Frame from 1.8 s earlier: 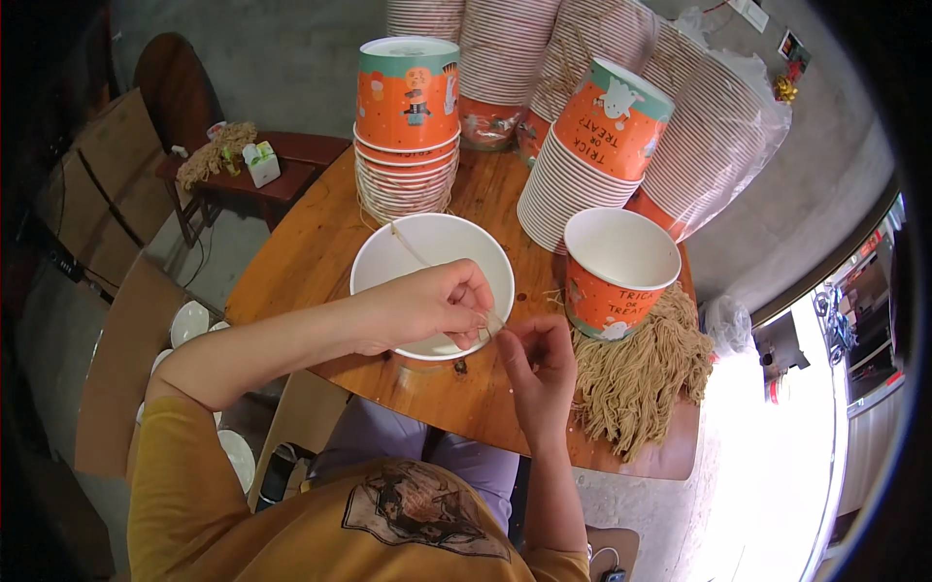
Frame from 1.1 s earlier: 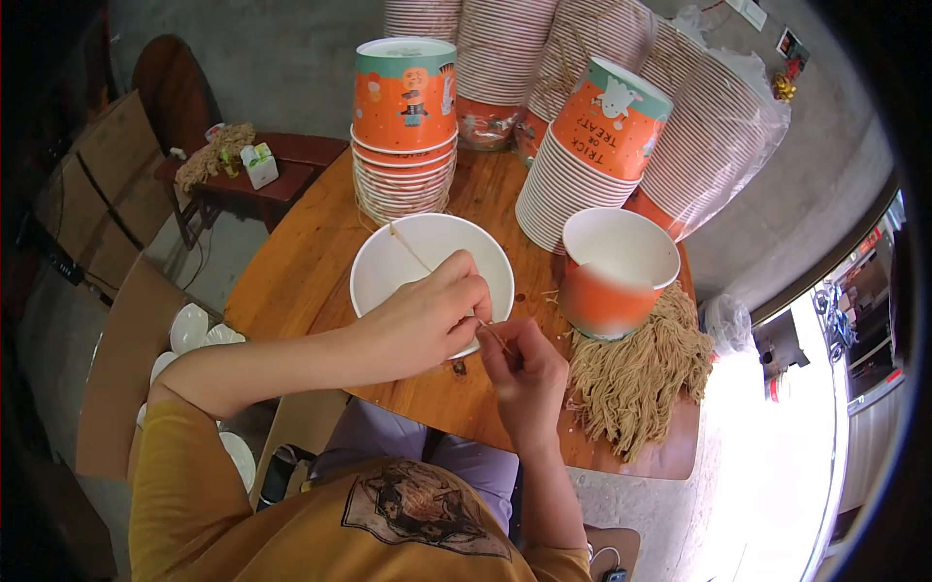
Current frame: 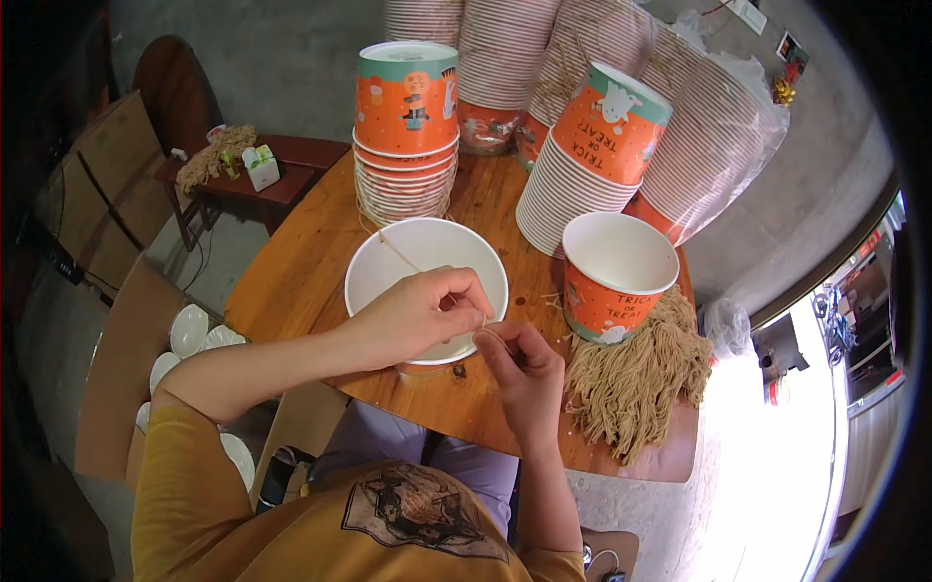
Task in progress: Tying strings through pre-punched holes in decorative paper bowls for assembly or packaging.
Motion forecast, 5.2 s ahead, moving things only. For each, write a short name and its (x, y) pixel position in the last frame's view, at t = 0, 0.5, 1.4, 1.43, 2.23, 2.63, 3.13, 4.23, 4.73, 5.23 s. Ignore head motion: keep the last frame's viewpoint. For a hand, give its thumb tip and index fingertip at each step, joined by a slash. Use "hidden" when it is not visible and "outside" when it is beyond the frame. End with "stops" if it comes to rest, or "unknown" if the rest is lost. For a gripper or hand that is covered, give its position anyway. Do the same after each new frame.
piece of tan twine: (417, 268) (415, 265) (418, 267) (418, 267) (434, 278) (433, 273) (433, 275) (428, 277) (429, 276) (434, 271)
left hand: (479, 317)/(480, 317) (475, 319)/(479, 321) (482, 323)/(489, 299) (483, 323)/(489, 298) (467, 335)/(472, 324) (464, 332)/(471, 326) (462, 333)/(468, 327) (484, 339)/(479, 338) (485, 340)/(481, 335) (489, 334)/(479, 330)
right hand: (482, 339)/(484, 336) (479, 336)/(483, 334) (498, 330)/(505, 320) (498, 332)/(507, 320) (499, 339)/(504, 329) (495, 340)/(501, 332) (494, 339)/(501, 333) (486, 350)/(504, 331) (501, 350)/(513, 347) (495, 350)/(508, 338)

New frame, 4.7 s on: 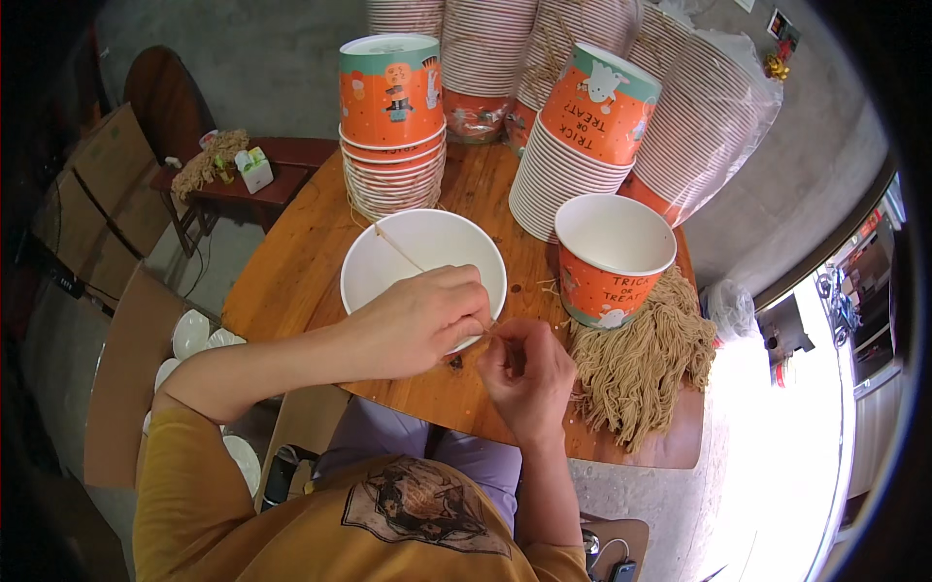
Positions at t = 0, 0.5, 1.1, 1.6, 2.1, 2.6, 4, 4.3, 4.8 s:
orange Halloween paper bowl: (424, 282) (433, 285) (427, 288) (462, 302) (464, 301) (455, 295) (397, 40) (392, 82) (392, 82)
piece of tan twine: (418, 266) (423, 261) (493, 280) (445, 317) (452, 322) (461, 308) hidden hidden hidden
left hand: (477, 328)/(473, 324) (480, 322)/(471, 319) (434, 369)/(437, 350) (421, 355)/(424, 346) (436, 334)/(433, 321) (426, 360)/(415, 350) (190, 198)/(199, 184) (282, 238)/(289, 229) (536, 234)/(549, 226)
right hand: (495, 338)/(507, 335) (489, 339)/(501, 326) (535, 339)/(535, 323) (456, 301)/(455, 289) (460, 297)/(455, 292) (475, 273)/(482, 276) (453, 73)/(451, 86) (441, 150)/(436, 153) (485, 369)/(483, 359)

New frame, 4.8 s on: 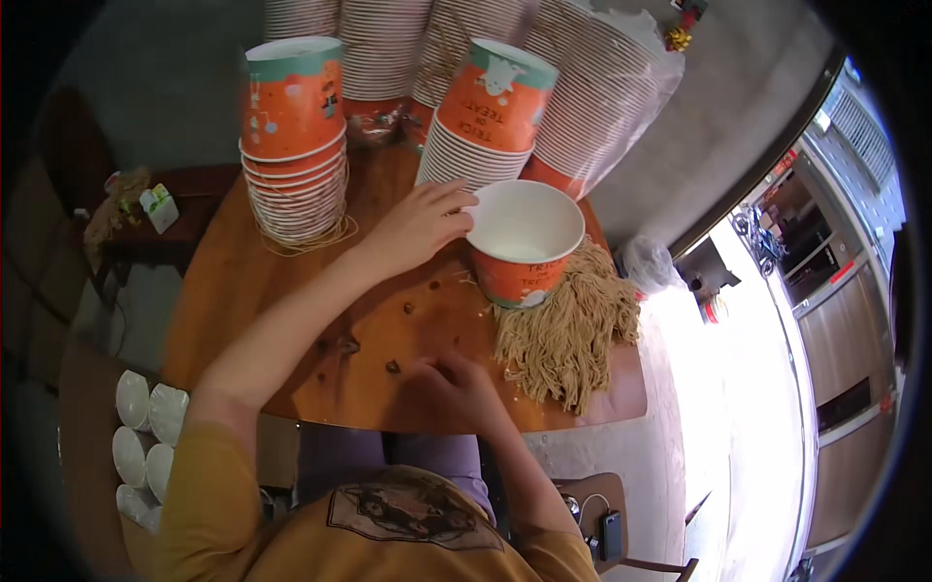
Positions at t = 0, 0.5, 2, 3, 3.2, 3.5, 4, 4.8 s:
orange Halloween paper bowl: (524, 242) (519, 248) (401, 270) (401, 270) (401, 270) (400, 270) (400, 271) (382, 275)
piece of tan twine: hidden hidden (425, 385) (412, 362) (450, 375) (423, 335) (425, 333) (430, 324)
left hand: (454, 233)/(465, 223) (464, 256)/(478, 248) (405, 391)/(394, 388) (401, 373)/(395, 363) (384, 342)/(390, 325) (390, 334)/(398, 319) (395, 336)/(403, 322) (420, 317)/(415, 323)
right hand: (427, 370)/(423, 360) (540, 342)/(542, 343) (455, 375)/(460, 356) (418, 366)/(421, 364) (420, 352)/(436, 357) (415, 340)/(430, 344) (419, 336)/(434, 341) (419, 330)/(434, 332)

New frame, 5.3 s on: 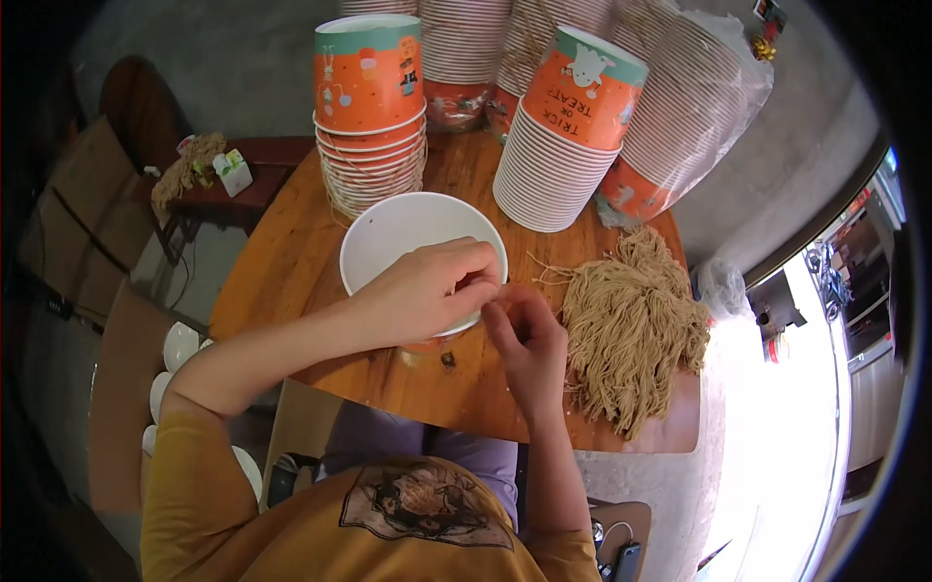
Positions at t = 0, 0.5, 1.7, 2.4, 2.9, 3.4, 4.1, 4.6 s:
orange Halloween paper bowl: (424, 268) (435, 279) stops
piece of tan twine: (499, 295) (500, 313) (476, 333) (508, 318) (509, 316) (502, 313) (511, 318) (517, 326)
left hand: (483, 292)/(484, 287) (494, 313)/(508, 298) (512, 314)/(519, 320) (494, 322)/(513, 304) (490, 318)/(491, 309) (498, 318)/(504, 300) (506, 323)/(516, 284) (505, 328)/(518, 290)
right hand: (493, 309)/(501, 300) (512, 300)/(512, 300) (497, 336)/(511, 336) (505, 331)/(521, 319) (505, 326)/(518, 320) (505, 325)/(517, 323) (519, 335)/(535, 330) (514, 337)/(527, 328)

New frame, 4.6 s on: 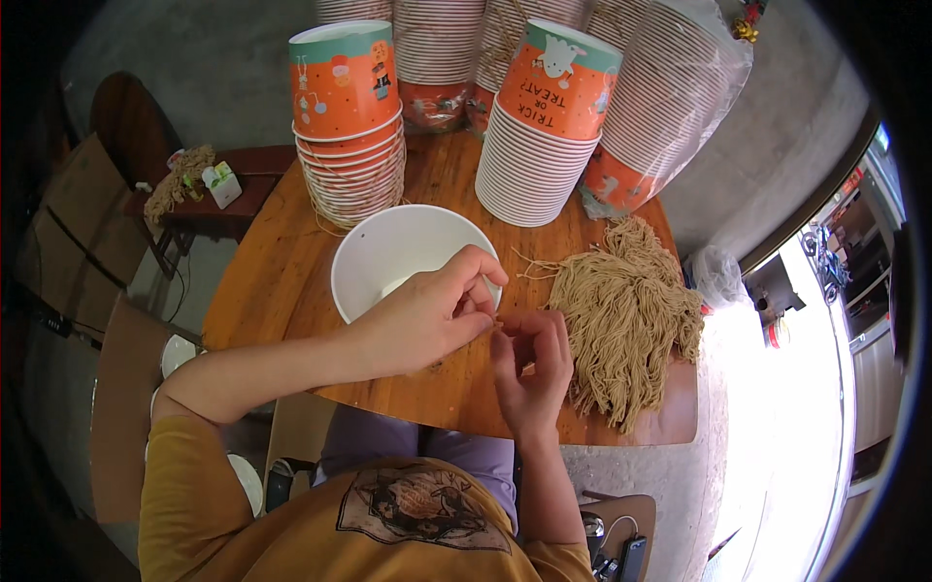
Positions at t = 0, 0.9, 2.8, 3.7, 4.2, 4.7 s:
orange Halloween paper bowl: (417, 281) (418, 280) (447, 288) (434, 270) (424, 263) (461, 279)
piece of tan twine: (497, 322) (488, 324) (427, 303) (436, 285) (533, 316) (466, 278)
left hand: (484, 324)/(495, 285) (474, 314)/(470, 308) (417, 335)/(409, 329) (407, 324)/(399, 318) (410, 345)/(418, 331) (369, 317)/(381, 316)
right hand: (495, 332)/(508, 323) (501, 334)/(506, 334) (444, 290)/(450, 291) (453, 258)/(460, 260) (445, 258)/(451, 250) (482, 244)/(479, 247)

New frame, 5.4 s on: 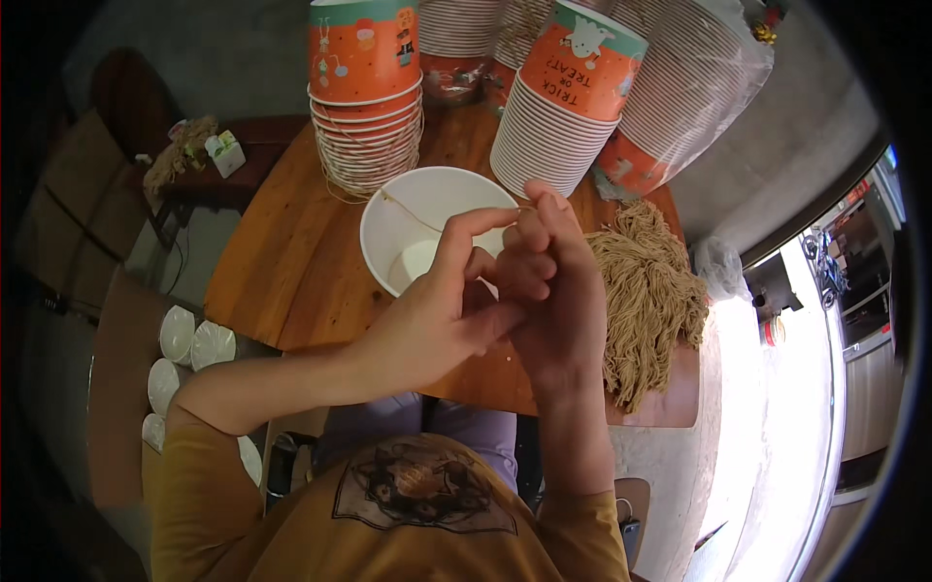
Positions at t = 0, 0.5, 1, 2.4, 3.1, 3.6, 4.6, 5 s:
orange Halloween paper bowl: (440, 240) (440, 240) (440, 240) (421, 239) (425, 241) stops
piece of tan twine: (434, 227) (494, 221) (490, 232) (475, 257) (463, 245) (423, 225) (418, 222) (417, 220)
left hand: (516, 311)/(518, 222) (490, 308)/(503, 272) (522, 309)/(526, 277) (455, 306)/(481, 273) (467, 296)/(484, 270) (481, 284)/(474, 283) (493, 278)/(485, 279) (496, 262)/(489, 268)
right hand: (560, 204)/(532, 190) (554, 275)/(555, 250) (526, 326)/(529, 305) (504, 317)/(512, 313) (494, 301)/(503, 298) (492, 300)/(501, 297) (496, 301)/(504, 297) (503, 306)/(509, 300)

